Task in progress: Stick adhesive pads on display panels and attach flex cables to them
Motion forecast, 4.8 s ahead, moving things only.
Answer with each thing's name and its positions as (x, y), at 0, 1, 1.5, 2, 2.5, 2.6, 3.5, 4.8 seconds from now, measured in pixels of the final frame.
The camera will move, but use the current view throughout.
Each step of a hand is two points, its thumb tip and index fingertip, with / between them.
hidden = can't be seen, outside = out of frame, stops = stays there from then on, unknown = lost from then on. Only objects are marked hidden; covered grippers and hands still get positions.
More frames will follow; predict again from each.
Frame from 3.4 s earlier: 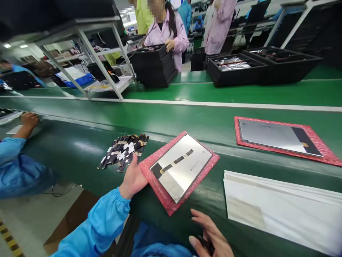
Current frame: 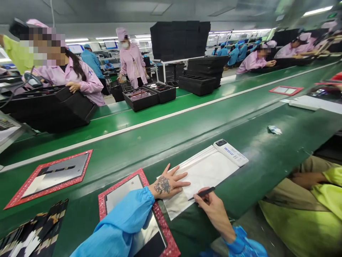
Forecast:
black tweezers: (203, 193) hidden hidden (176, 209) (175, 218) (175, 218) (180, 226) (182, 228)
gray adhesive pad: (177, 203) hidden hidden (155, 229) (147, 242) (147, 243) (149, 249) (151, 248)
white backing sheet: (199, 176) (148, 179) (108, 255) outside outside stops
left hand: (182, 190)/(190, 185) (129, 174)/(133, 172) unknown

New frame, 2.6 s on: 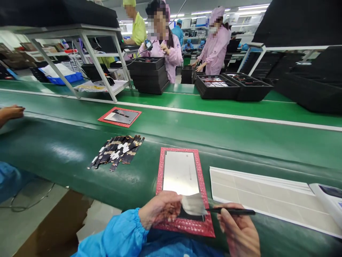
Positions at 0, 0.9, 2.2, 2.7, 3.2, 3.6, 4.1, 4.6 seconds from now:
black tweezers: (231, 211) (225, 220) stops
left hand: (182, 195)/(178, 204) (178, 210)/(172, 217) stops
right hand: (219, 208)/(224, 207) (213, 214)/(215, 216) stops

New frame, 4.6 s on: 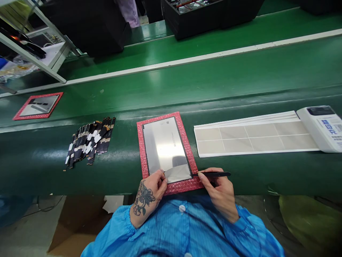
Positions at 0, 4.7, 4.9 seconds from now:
black tweezers: (212, 174) hidden (179, 155)
black flex cable: hidden (170, 150) (177, 148)
left hand: (165, 178)/(164, 185) (166, 158)/(168, 160) (159, 160)/(163, 158)

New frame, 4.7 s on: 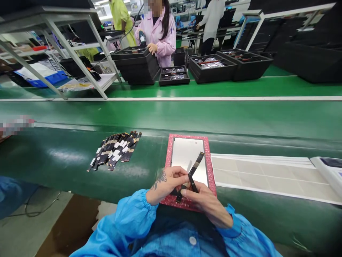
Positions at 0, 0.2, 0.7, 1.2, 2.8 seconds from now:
black tweezers: hidden (198, 177) (186, 173) (185, 176) (185, 177)
black flex cable: (193, 170) (196, 170) (188, 162) (185, 165) (185, 166)
left hand: (192, 176)/(189, 180) (180, 178)/(182, 178) (178, 191)/(181, 186) (175, 195)/(181, 190) (177, 197)/(181, 189)

